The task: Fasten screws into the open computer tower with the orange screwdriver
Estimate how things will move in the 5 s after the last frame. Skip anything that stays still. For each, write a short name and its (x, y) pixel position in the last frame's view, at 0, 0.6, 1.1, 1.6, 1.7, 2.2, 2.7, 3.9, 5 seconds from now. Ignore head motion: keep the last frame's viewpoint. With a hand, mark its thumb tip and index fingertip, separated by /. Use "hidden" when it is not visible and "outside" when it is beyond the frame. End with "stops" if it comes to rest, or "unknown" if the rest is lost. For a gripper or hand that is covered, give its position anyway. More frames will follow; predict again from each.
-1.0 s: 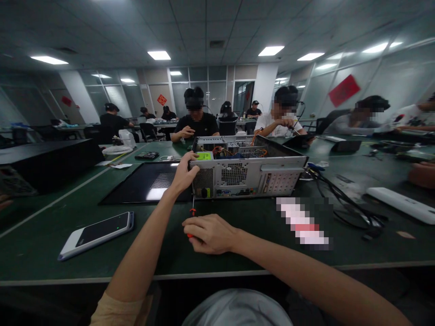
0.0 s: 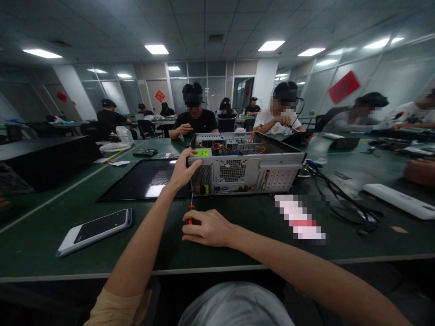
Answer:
right hand: (183, 240)/(184, 230) (183, 235)/(181, 229) (182, 236)/(181, 232) (174, 241)/(175, 230) (175, 241)/(176, 231) (181, 238)/(177, 233) (186, 234)/(182, 230) (191, 234)/(185, 229) (189, 237)/(183, 229)

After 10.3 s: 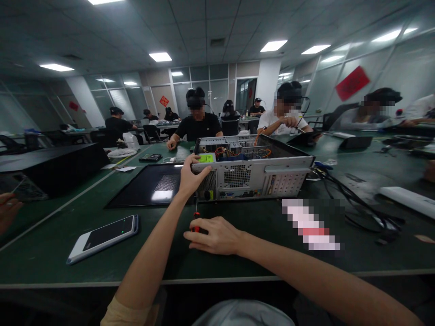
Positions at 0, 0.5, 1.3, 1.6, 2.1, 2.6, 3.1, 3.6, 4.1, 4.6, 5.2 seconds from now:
left hand: (208, 167)/(199, 167) (200, 162)/(199, 166) (196, 158)/(201, 161) (193, 158)/(200, 161) (194, 157)/(201, 161) (196, 158)/(201, 161) (198, 159)/(201, 163) (185, 156)/(198, 166) (186, 157)/(198, 166) (190, 157)/(199, 165) (208, 172)/(199, 166)

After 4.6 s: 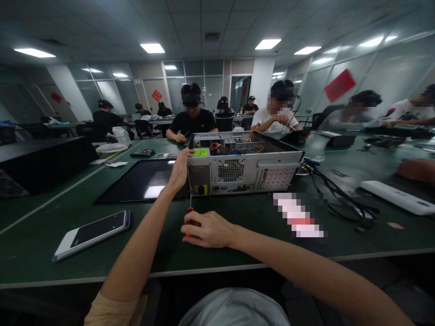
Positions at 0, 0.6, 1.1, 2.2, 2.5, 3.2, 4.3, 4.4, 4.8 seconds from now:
left hand: (184, 150)/(193, 159) (202, 166)/(193, 160) stops
right hand: (183, 241)/(183, 230) (188, 238)/(180, 236) (185, 242)/(183, 236) (185, 241)/(185, 229) (184, 241)/(187, 226) (187, 234)/(177, 231) (187, 236)/(181, 229) (185, 239)/(181, 228) (185, 234)/(179, 227)

